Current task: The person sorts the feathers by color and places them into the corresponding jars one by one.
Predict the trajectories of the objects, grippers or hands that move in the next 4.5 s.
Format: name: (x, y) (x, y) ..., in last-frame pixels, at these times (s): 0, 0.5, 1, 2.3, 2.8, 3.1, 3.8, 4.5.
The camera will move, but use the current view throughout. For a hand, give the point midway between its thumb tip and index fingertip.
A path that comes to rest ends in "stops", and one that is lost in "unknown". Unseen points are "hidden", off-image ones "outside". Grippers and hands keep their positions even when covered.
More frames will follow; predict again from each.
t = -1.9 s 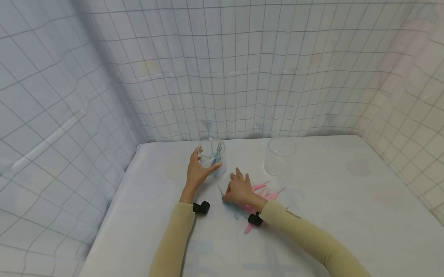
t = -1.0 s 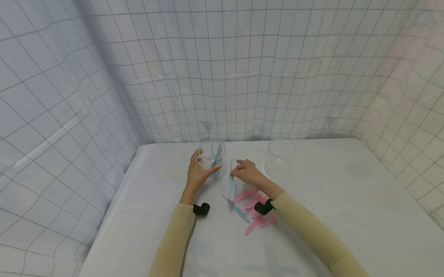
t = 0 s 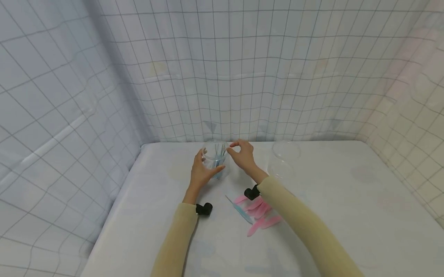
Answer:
light blue feather: (241, 212) (241, 212) (243, 212) (240, 177) (230, 162) (224, 153) (221, 161) hidden
right hand: (222, 148) (223, 171) (222, 198) (224, 160) (230, 121) (222, 129) (240, 123) (278, 132)

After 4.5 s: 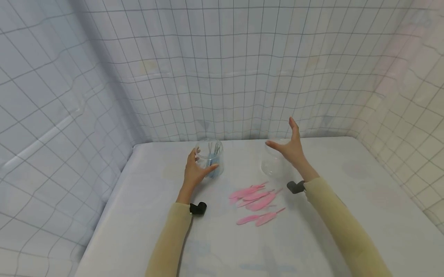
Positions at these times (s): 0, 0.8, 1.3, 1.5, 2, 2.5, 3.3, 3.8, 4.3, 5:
pink feather: (243, 191) (243, 191) (243, 191) (243, 191) (243, 191) (247, 189) (252, 187) (249, 184) (264, 147) (274, 154)
left hand: (200, 155) (201, 155) (200, 155) (199, 155) (210, 150) (254, 184) (253, 189) (254, 181) (264, 135) (260, 143)
right hand: (271, 130) (274, 148) (271, 151) stops

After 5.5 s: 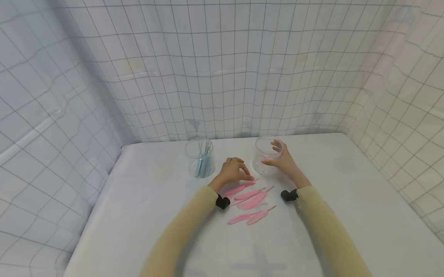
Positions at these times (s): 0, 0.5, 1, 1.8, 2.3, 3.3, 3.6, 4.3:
pink feather: (237, 189) (237, 189) (236, 189) (239, 165) (236, 169) (242, 164) (252, 143) (261, 150)
pink feather: hidden hidden (234, 192) (236, 168) (232, 172) (245, 195) stops
left hand: (244, 177) (240, 186) (240, 183) (247, 160) (244, 163) (248, 154) (256, 129) (262, 136)

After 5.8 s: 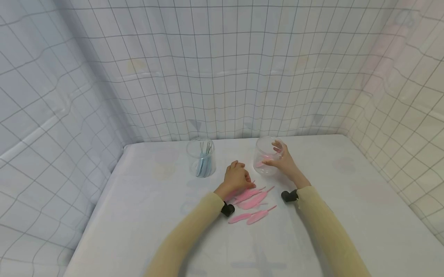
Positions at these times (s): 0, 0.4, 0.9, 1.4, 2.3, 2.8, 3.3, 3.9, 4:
pink feather: (245, 192) (243, 190) (241, 188) (252, 153) (265, 157) (261, 163) stops
left hand: (244, 186) (243, 185) (243, 179) (253, 141) (261, 145) (240, 173) (236, 189) stops

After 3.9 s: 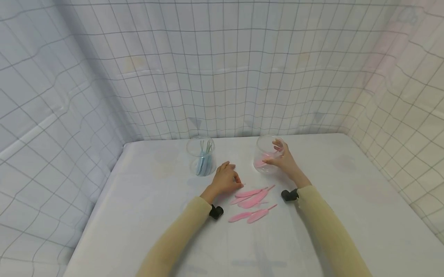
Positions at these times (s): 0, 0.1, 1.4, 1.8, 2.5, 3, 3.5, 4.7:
pink feather: (231, 193) (231, 193) (270, 139) (265, 160) (265, 160) hidden hidden hidden
pink feather: (247, 193) (247, 193) (247, 193) (247, 193) (247, 193) (247, 193) (248, 194) (261, 148)
left hand: (234, 185) (233, 185) (269, 127) (259, 138) (249, 169) (255, 187) (251, 188) (263, 136)

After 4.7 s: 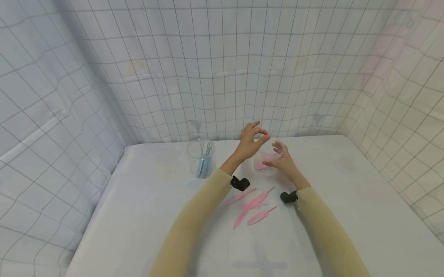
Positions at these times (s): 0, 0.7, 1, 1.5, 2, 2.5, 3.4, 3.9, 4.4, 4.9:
pink feather: (260, 150) (263, 162) (263, 162) hidden hidden hidden hidden hidden hidden hidden
pink feather: (239, 197) (239, 197) (239, 197) (239, 197) (238, 195) (237, 189) (264, 141) (264, 148) (264, 156) (264, 156)
left hand: (261, 137) (262, 140) (251, 153) (246, 184) (242, 190) (243, 181) (264, 128) (264, 134) (252, 159) (243, 201)

